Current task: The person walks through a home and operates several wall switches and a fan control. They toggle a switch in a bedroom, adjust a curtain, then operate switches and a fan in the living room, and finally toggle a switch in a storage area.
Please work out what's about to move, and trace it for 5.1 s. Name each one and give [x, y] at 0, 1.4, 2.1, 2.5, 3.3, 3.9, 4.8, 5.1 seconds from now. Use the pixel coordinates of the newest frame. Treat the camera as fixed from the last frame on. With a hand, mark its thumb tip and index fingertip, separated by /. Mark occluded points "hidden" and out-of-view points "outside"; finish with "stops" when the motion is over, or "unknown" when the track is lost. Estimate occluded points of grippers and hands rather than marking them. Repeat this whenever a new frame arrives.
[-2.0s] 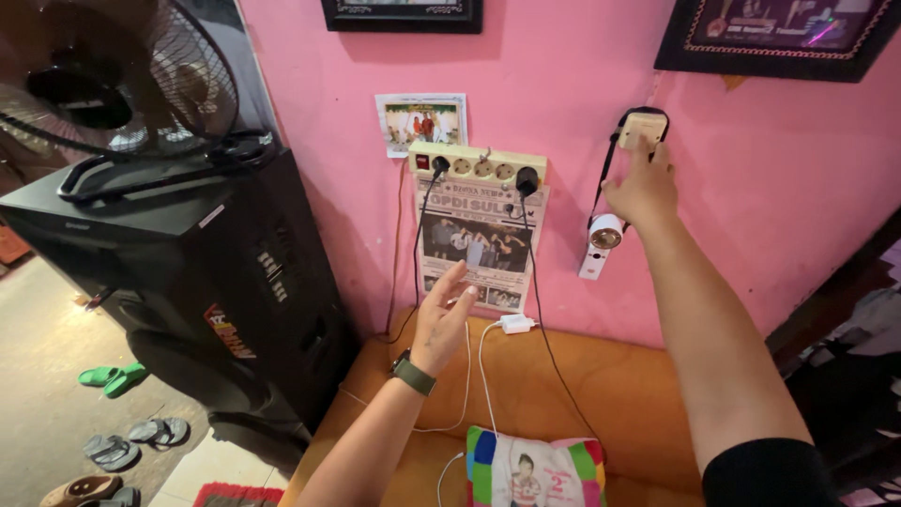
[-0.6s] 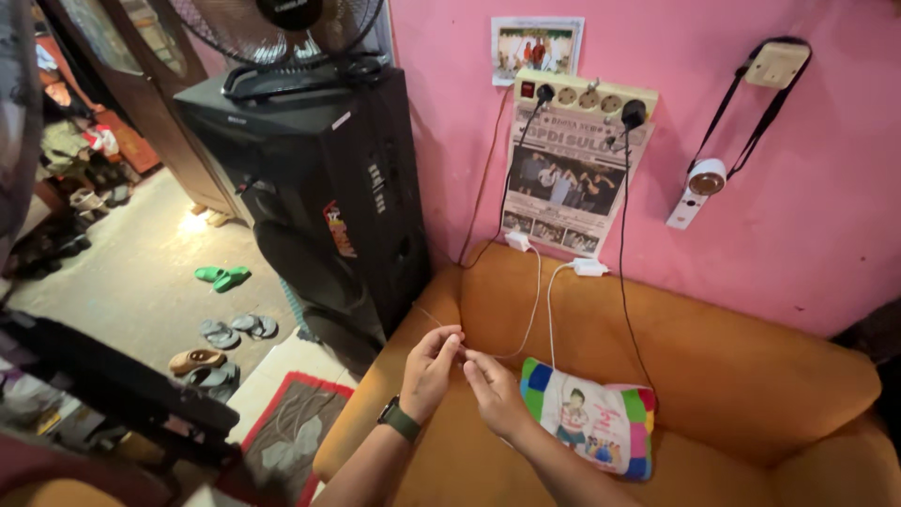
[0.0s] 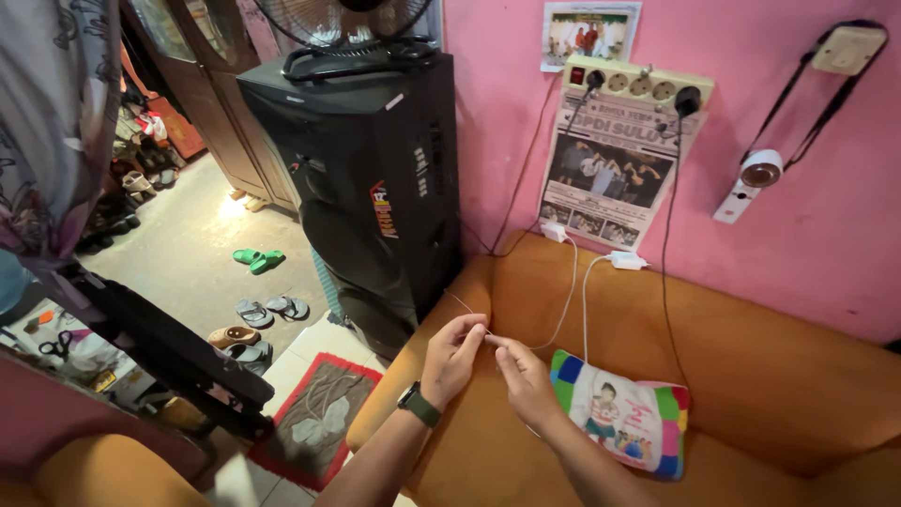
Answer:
left hand: [479, 329]/[484, 320] [406, 92]/[387, 63] [413, 93]/[392, 70] [412, 92]/[392, 70] [412, 93]/[392, 70] [411, 92]/[391, 72] [389, 78]/[379, 85] [375, 92]/[371, 85]
right hand: [499, 351]/[487, 339] [426, 205]/[426, 200] [423, 46]/[425, 39] [411, 44]/[410, 38] [412, 41]/[411, 36] [405, 36]/[402, 32] [471, 318]/[477, 321] [528, 355]/[532, 356]

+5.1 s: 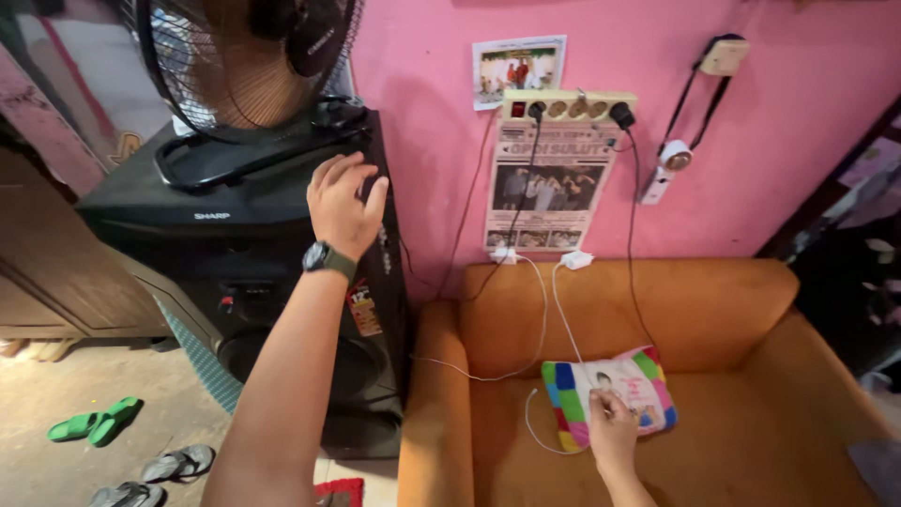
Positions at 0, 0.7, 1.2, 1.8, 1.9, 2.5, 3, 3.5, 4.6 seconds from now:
left hand: [385, 182]/[375, 175] [538, 378]/[547, 360] [656, 391]/[631, 355] [585, 352]/[614, 348] [583, 341]/[616, 337] [545, 267]/[555, 252] [525, 257]/[532, 243] [491, 245]/[494, 232] [486, 254]/[487, 242]
right hand: [594, 396]/[592, 394] [569, 432]/[551, 373] [654, 352]/[594, 365] [630, 414]/[622, 353] [616, 406]/[612, 350] [608, 276]/[607, 260] [581, 214]/[579, 208] [544, 124]/[538, 135] [534, 117]/[528, 126]

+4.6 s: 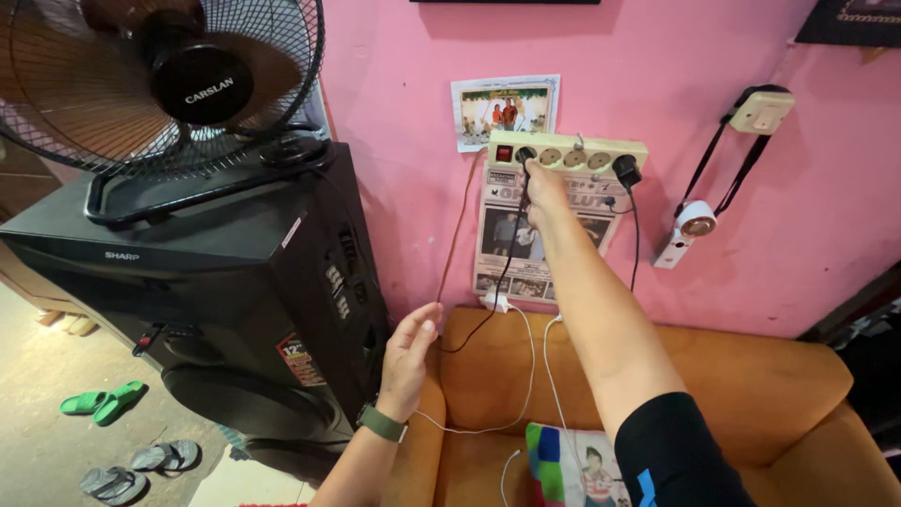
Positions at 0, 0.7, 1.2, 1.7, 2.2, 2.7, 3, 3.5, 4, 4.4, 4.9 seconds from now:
black power plug with cord: [525, 156] [510, 252] [505, 369] [517, 414] [530, 461] [530, 461] [530, 461] hidden hidden hidden hidden
left hand: [429, 325]/[436, 307] [481, 359]/[478, 337] [520, 419]/[521, 405] [601, 457]/[572, 459] outside outside outside outside outside outside outside
right hand: [528, 160]/[520, 170] [511, 266]/[501, 271] [506, 385]/[502, 373] [609, 456]/[599, 450] outside outside outside outside outside outside outside

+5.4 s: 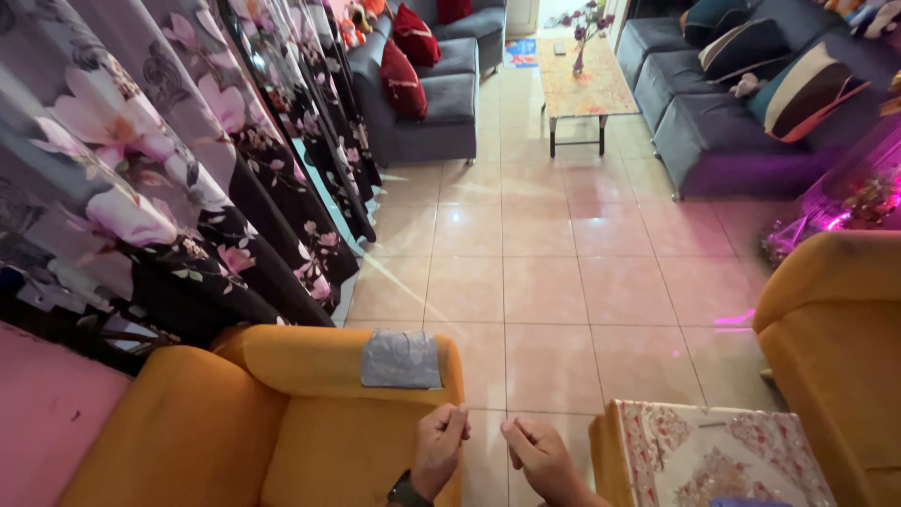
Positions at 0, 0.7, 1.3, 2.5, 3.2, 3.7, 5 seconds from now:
left hand: [464, 409]/[464, 432] [490, 290]/[492, 310] [541, 204]/[540, 220] [469, 380]/[489, 381] outside outside unknown
right hand: [509, 425]/[518, 453] [529, 293]/[540, 315] [563, 213]/[571, 230] [485, 337]/[501, 329] outside outside unknown

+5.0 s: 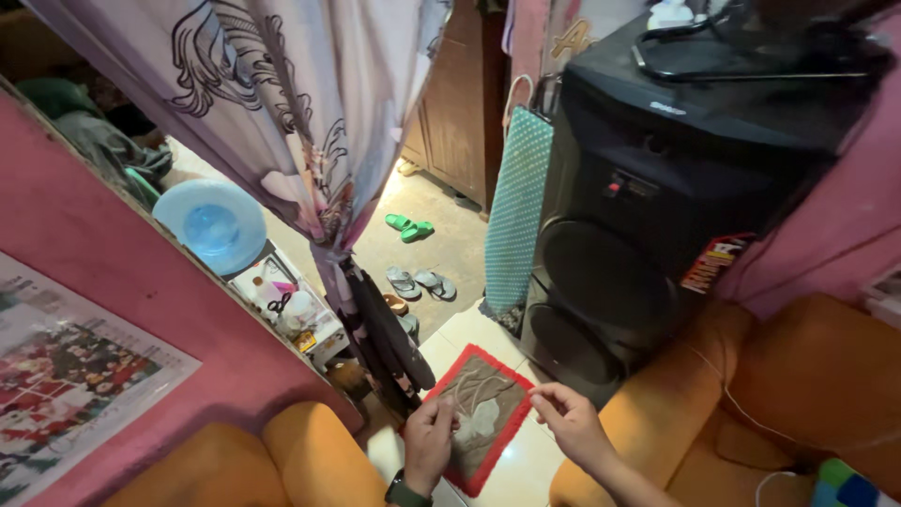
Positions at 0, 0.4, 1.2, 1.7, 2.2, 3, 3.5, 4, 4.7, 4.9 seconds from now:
lavender curtain with black swirl pattern: [303, 120] [303, 120] [272, 12] hidden hidden hidden hidden hidden hidden hidden
left hand: [449, 399]/[456, 417] [402, 364]/[409, 381] [428, 157]/[429, 172] [367, 105]/[368, 115] [364, 96]/[369, 106] [444, 72]/[445, 81] [466, 42]/[462, 51] outside outside outside
right hand: [534, 397]/[528, 395] [461, 299]/[461, 286] [306, 189]/[298, 181] [372, 123]/[357, 109] [454, 95]/[454, 90] [466, 83]/[468, 79] [468, 54]/[475, 48] outside outside outside

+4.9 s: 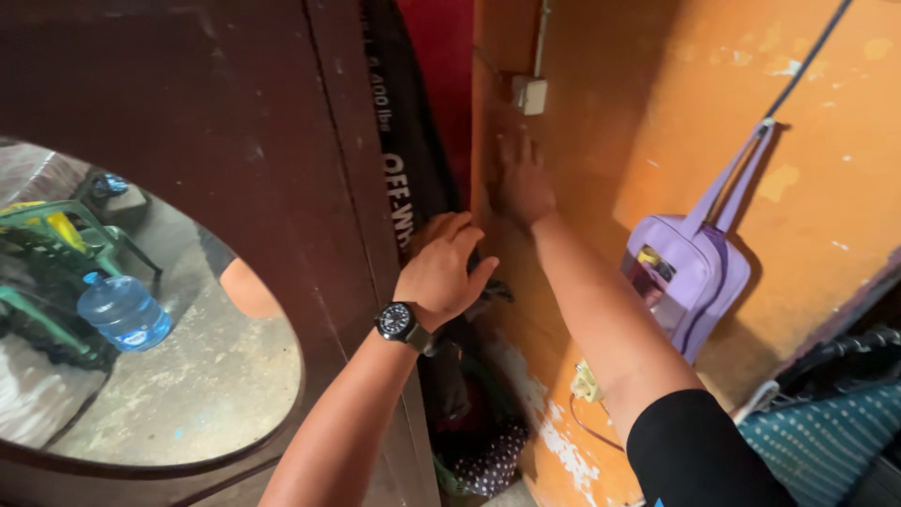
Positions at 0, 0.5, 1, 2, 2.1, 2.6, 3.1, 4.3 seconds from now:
left hand: [490, 262]/[477, 235] [493, 264]/[480, 242] [495, 265]/[481, 250] [495, 256]/[479, 245] [494, 255]/[478, 245] [507, 267]/[492, 261] outside unknown
right hand: [490, 184]/[503, 134] [518, 159]/[519, 106] [530, 139]/[534, 108] [518, 140]/[523, 110] [517, 138]/[522, 108] [530, 96]/[549, 88] outside/[310, 470] outside

